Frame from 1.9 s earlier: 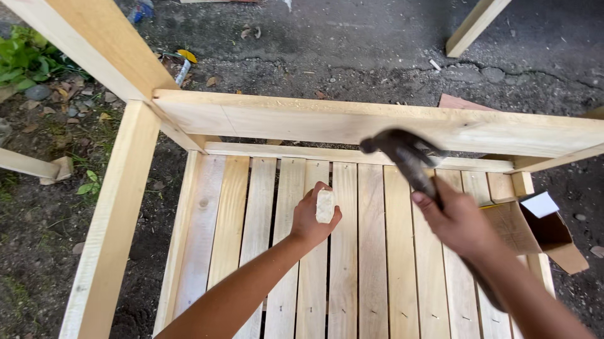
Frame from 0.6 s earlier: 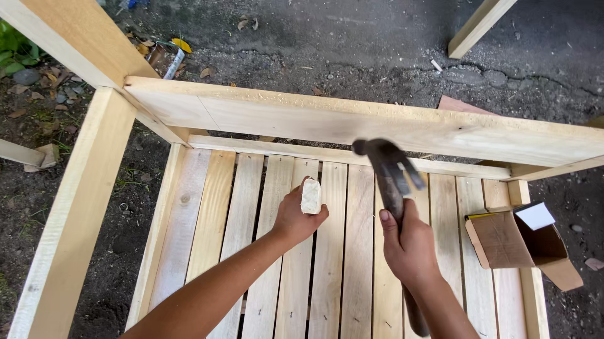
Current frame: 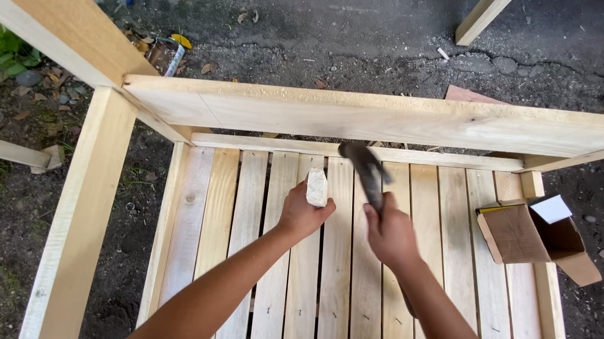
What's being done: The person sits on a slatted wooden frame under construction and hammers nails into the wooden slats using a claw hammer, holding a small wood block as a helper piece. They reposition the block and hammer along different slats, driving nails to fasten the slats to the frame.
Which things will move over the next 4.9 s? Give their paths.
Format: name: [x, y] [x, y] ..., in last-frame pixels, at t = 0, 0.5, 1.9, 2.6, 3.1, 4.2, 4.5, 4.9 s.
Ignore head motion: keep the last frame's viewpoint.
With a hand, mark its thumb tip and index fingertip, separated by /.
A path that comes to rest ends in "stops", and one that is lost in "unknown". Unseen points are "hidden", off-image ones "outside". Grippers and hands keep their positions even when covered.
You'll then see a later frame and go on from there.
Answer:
claw hammer: [375, 196] [365, 195] [381, 204] [422, 194] [389, 214] [423, 251] [442, 256] [431, 249]
tapered pale wood block: [317, 187] [317, 185] [321, 244] [315, 157] [315, 163] [366, 196] [364, 183] [339, 184]
left hand: [329, 201]/[321, 193] [330, 200]/[320, 193] [313, 233]/[312, 209] [313, 180]/[301, 160] [315, 176]/[300, 156] [345, 200]/[339, 180] [345, 193]/[334, 172] [324, 193]/[313, 172]
right hand: [368, 203]/[379, 208] [361, 199]/[373, 208] [374, 209]/[383, 220] [405, 222]/[406, 223] [392, 224]/[397, 220] [420, 269]/[413, 268] [440, 275]/[428, 272] [428, 259]/[414, 262]

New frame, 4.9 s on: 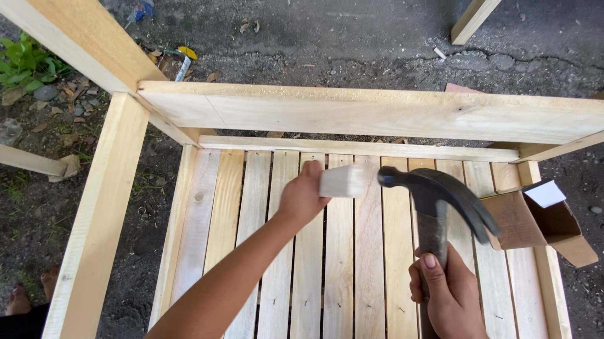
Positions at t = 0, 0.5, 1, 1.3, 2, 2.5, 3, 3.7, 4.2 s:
claw hammer: [431, 240] [387, 238] [361, 220] [290, 232] [309, 226] [342, 211] [338, 210] [339, 152] [354, 139]
tapered pale wood block: [341, 183] [284, 170] [276, 173] [276, 176] [290, 169] [284, 167] [295, 162] [293, 165] [298, 159]
left hand: [327, 192]/[315, 172] [303, 182]/[293, 179] [299, 185]/[294, 188] [293, 196]/[287, 197] [306, 186]/[296, 186] [304, 185]/[299, 183] [303, 183]/[294, 164] [306, 180]/[295, 161] [310, 179]/[299, 161]
right hand: [428, 250]/[416, 254] [381, 247]/[378, 260] [354, 234]/[360, 244] [295, 255]/[310, 242] [308, 248]/[324, 240] [339, 223]/[351, 228] [335, 223]/[350, 228] [337, 167]/[358, 167] [351, 158]/[375, 164]

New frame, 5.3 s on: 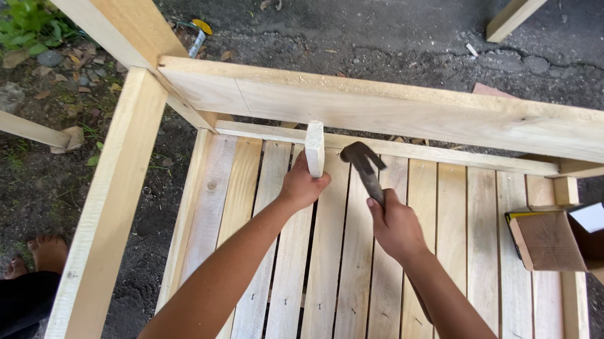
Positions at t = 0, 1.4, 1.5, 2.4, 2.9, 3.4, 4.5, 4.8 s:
claw hammer: [374, 188] [361, 189] [367, 206] [368, 208] [371, 208] [370, 208] [362, 199] [362, 202]
tapered pale wood block: [314, 150] [315, 146] [324, 164] [253, 207] [226, 214] [208, 195] [233, 190] [261, 182]
left hand: [326, 175]/[315, 147] [326, 174]/[315, 151] [327, 180]/[318, 161] [275, 199]/[269, 184] [250, 196]/[243, 180] [241, 192]/[232, 178] [256, 186]/[250, 172] [280, 178]/[274, 163]
right hand: [370, 196]/[381, 203] [356, 196]/[367, 205] [359, 210]/[369, 220] [364, 217]/[371, 227] [367, 217]/[374, 228] [366, 217]/[373, 229] [358, 209]/[370, 217] [357, 211]/[369, 219]

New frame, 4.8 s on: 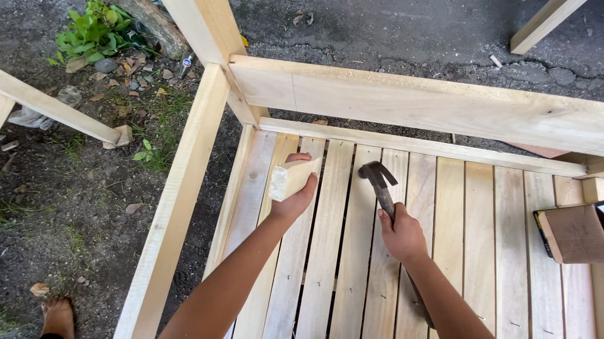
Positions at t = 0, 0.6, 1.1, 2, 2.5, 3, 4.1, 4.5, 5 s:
claw hammer: [386, 202] [403, 175] [392, 166] [411, 173] [395, 182] [405, 190] [398, 183] [398, 175] [386, 193]
tapered pale wood block: [293, 177] [304, 162] [315, 168] [324, 161] [325, 159] [326, 158] [326, 159] [326, 158] [320, 155]
left hand: [311, 174]/[307, 159] [319, 174]/[313, 165] [326, 173]/[320, 160] [327, 175]/[323, 163] [327, 175]/[325, 163] [328, 176]/[324, 163] [329, 179]/[325, 165] [330, 177]/[323, 165] [330, 169]/[321, 160]
right hand: [381, 211]/[393, 219] [397, 188]/[404, 191] [379, 182]/[396, 172] [407, 189]/[415, 185] [399, 195]/[415, 194] [401, 198]/[412, 206] [386, 196]/[392, 199] [385, 185]/[393, 192] [380, 200]/[392, 209]

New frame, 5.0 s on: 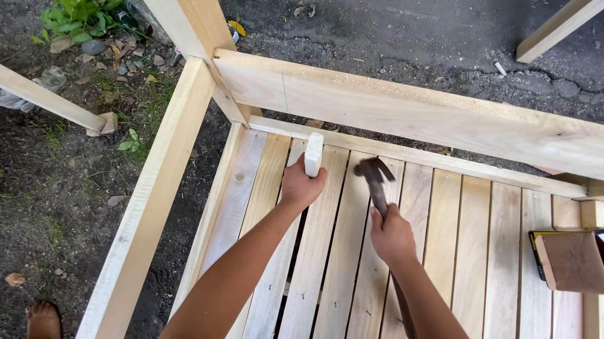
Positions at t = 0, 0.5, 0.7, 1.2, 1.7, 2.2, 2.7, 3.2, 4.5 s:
claw hammer: [379, 199] [375, 198] [376, 197] [374, 197] [380, 195] [380, 195] [377, 196] [289, 175] [303, 192]
tapered pale wood block: [313, 155] [249, 167] [249, 186] [258, 181] [237, 166] [230, 179] [224, 195] [224, 213] [225, 224]
left hand: [323, 171]/[315, 161] [275, 157]/[270, 142] [273, 174]/[270, 159] [280, 175]/[275, 162] [263, 163]/[257, 148] [256, 173]/[252, 157] [246, 183]/[242, 168] [248, 196]/[244, 181] [249, 208]/[244, 193]
right hand: [372, 207]/[385, 216] [370, 208]/[381, 218] [370, 207]/[381, 219] [369, 207]/[381, 218] [373, 206]/[385, 215] [374, 204]/[387, 215] [370, 205]/[381, 217] [285, 171]/[296, 184] [300, 196]/[311, 211]

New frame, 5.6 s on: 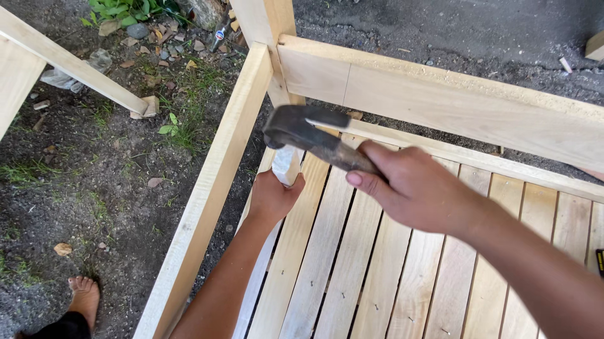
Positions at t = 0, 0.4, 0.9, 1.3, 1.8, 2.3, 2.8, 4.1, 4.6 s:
claw hammer: [344, 157] [362, 144] [392, 156] [384, 157] [389, 155] [369, 152] [398, 187] [401, 198] [404, 199]
tapered pale wood block: [287, 164] [293, 159] [294, 158] [290, 161] [301, 154] [303, 155] [269, 175] [295, 192] [306, 196]
left hand: [302, 177]/[290, 178] [305, 173]/[293, 168] [305, 174]/[291, 166] [304, 177]/[292, 179] [309, 174]/[296, 169] [310, 175]/[297, 168] [304, 169]/[298, 152] [319, 184]/[316, 167] [326, 185]/[323, 167]
right hand: [346, 176]/[366, 178] [359, 162]/[383, 162] [386, 172]/[399, 172] [377, 172]/[388, 171] [377, 165]/[389, 168] [360, 160]/[374, 167] [393, 195]/[399, 212] [394, 206]/[400, 222] [397, 207]/[402, 222]

